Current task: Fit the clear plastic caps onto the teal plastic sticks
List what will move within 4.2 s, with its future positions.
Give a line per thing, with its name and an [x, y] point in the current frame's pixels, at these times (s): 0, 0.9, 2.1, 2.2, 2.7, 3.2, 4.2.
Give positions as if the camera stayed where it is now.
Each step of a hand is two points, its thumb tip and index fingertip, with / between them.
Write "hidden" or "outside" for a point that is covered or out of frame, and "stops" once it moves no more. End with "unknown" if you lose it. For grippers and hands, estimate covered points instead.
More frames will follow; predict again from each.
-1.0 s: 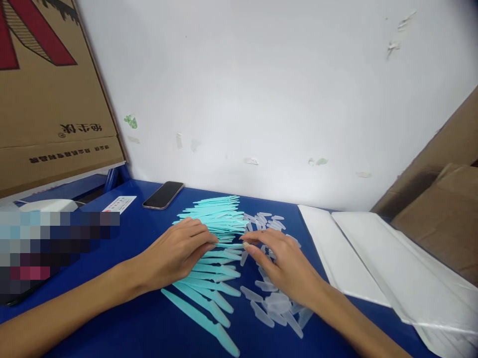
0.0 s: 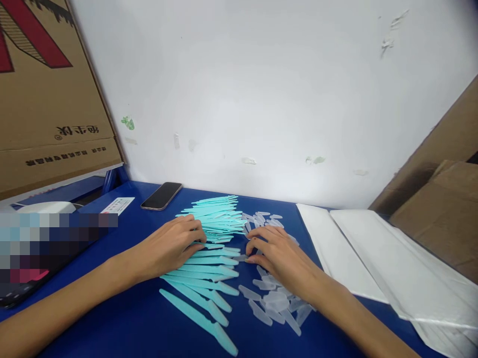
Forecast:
teal plastic stick: [207, 246] [213, 240] [214, 239] [214, 239] [214, 243] [212, 251] [215, 252]
clear plastic cap: hidden [244, 256] [245, 237] [246, 232] [242, 240] [234, 252] [232, 250]
left hand: [203, 245]/[204, 248] [210, 243]/[213, 242] [208, 246]/[221, 236] [208, 245]/[222, 235] [210, 248]/[223, 238] [209, 256]/[223, 247] [214, 259]/[220, 256]
right hand: [249, 257]/[250, 257] [247, 257]/[245, 256] [249, 239]/[244, 242] [249, 236]/[245, 236] [247, 239]/[240, 237] [242, 253]/[229, 248] [250, 253]/[243, 241]

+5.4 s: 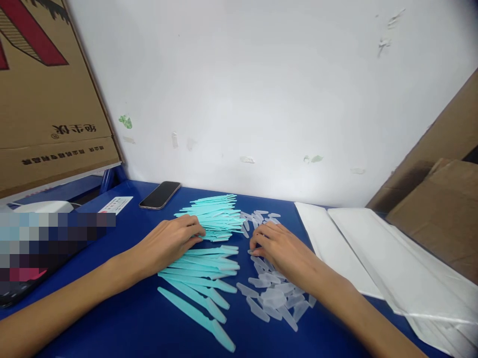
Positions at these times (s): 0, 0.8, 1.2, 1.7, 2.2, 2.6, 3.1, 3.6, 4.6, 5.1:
teal plastic stick: hidden hidden [208, 232] [210, 233] [211, 235] [211, 235] [213, 244] [213, 247] [212, 254] [212, 254]
clear plastic cap: hidden [243, 230] [245, 230] [246, 231] [249, 231] [246, 234] [241, 244] [241, 247] [240, 255] [240, 255]
left hand: [198, 235]/[202, 238] [200, 235]/[198, 238] [203, 234]/[207, 236] [203, 236]/[209, 236] [206, 239]/[212, 234] [206, 241]/[212, 236] [206, 249]/[219, 240] [207, 249]/[221, 245] [202, 239]/[202, 242] [205, 235]/[205, 235]
right hand: [251, 250]/[253, 252] [251, 241]/[241, 232] [252, 236]/[248, 234] [250, 233]/[248, 230] [253, 228]/[256, 230] [251, 230]/[254, 232] [241, 247]/[249, 247] [237, 249]/[244, 253] [257, 259]/[260, 256] [253, 254]/[255, 257]

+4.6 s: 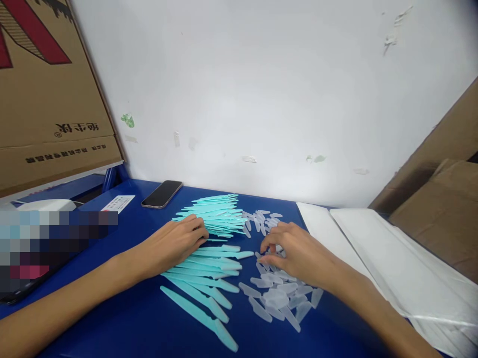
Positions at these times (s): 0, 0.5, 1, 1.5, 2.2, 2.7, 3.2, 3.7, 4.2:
teal plastic stick: hidden [210, 234] [213, 236] [214, 237] [221, 243] [221, 244] [223, 245] [216, 260] [221, 245]
clear plastic cap: hidden [256, 257] [256, 249] [257, 245] [248, 245] [247, 245] [246, 247] [237, 262] [243, 245]
left hand: [205, 238]/[205, 241] [209, 234]/[208, 234] [210, 240]/[216, 234] [210, 241]/[217, 236] [208, 245]/[224, 241] [209, 244]/[224, 240] [209, 246]/[226, 243] [207, 254]/[228, 253] [215, 250]/[228, 240]
right hand: [260, 259]/[263, 256] [256, 254]/[258, 257] [260, 246]/[259, 249] [265, 245]/[260, 246] [254, 249]/[249, 249] [259, 247]/[252, 251] [255, 249]/[250, 254] [251, 258]/[237, 267] [245, 250]/[241, 243]

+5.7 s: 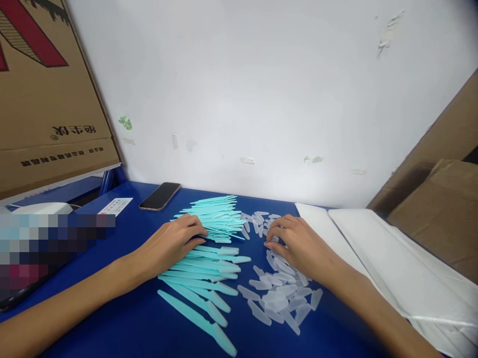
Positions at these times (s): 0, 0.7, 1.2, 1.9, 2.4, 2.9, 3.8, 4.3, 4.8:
teal plastic stick: hidden [207, 234] [213, 234] [214, 240] [208, 249] [208, 253] hidden hidden hidden
clear plastic cap: [267, 245] [258, 236] [248, 234] [241, 242] [229, 251] [228, 254] hidden hidden hidden
left hand: [204, 237]/[206, 238] [202, 235]/[204, 240] [205, 236]/[215, 234] [207, 244]/[219, 238] [208, 255]/[226, 245] [209, 255]/[224, 251] [203, 242]/[208, 244] [199, 238]/[200, 242] [201, 235]/[208, 238]
right hand: [269, 244]/[267, 244] [260, 236]/[259, 238] [257, 238]/[245, 230] [247, 241]/[239, 241] [240, 254]/[229, 250] [239, 259]/[229, 254] [254, 243]/[251, 248] [259, 237]/[254, 239] [280, 239]/[275, 238]

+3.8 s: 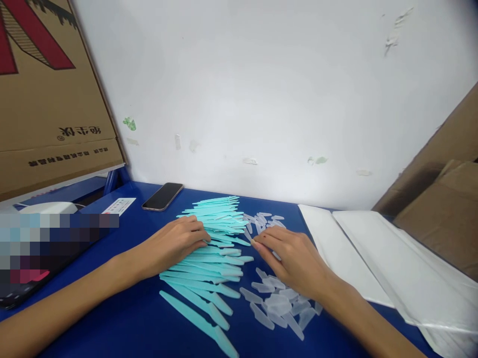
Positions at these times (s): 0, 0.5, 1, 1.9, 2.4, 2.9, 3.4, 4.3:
teal plastic stick: hidden hidden [211, 234] [214, 234] [215, 236] [216, 236] [211, 250] hidden
clear plastic cap: hidden hidden [281, 240] [264, 235] [253, 244] [249, 239] [233, 252] hidden
left hand: [205, 242]/[210, 245] [201, 239]/[202, 243] [204, 236]/[210, 239] [202, 239]/[214, 236] [203, 239]/[215, 238] [205, 240]/[216, 238] [207, 252]/[223, 252] [210, 241]/[208, 250]
right hand: [257, 245]/[254, 250] [262, 238]/[256, 240] [283, 241]/[278, 240] [269, 234]/[265, 237] [259, 246]/[250, 244] [258, 247]/[244, 227] [253, 258]/[232, 243] [271, 229]/[263, 223]

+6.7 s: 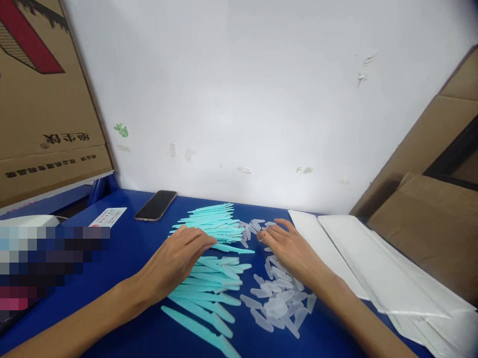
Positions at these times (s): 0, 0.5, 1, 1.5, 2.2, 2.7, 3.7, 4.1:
teal plastic stick: [217, 247] [214, 239] [211, 232] [208, 225] [225, 232] [221, 240] [215, 252] [217, 246]
clear plastic cap: [260, 237] [259, 236] [259, 234] [264, 234] [266, 240] [271, 232] [256, 251] [250, 251]
right hand: [277, 240]/[259, 242] [261, 237]/[252, 236] [265, 236]/[263, 235] [265, 232]/[267, 235] [267, 239]/[268, 248] [270, 230]/[274, 243] [259, 250]/[260, 257] [253, 257]/[250, 256]

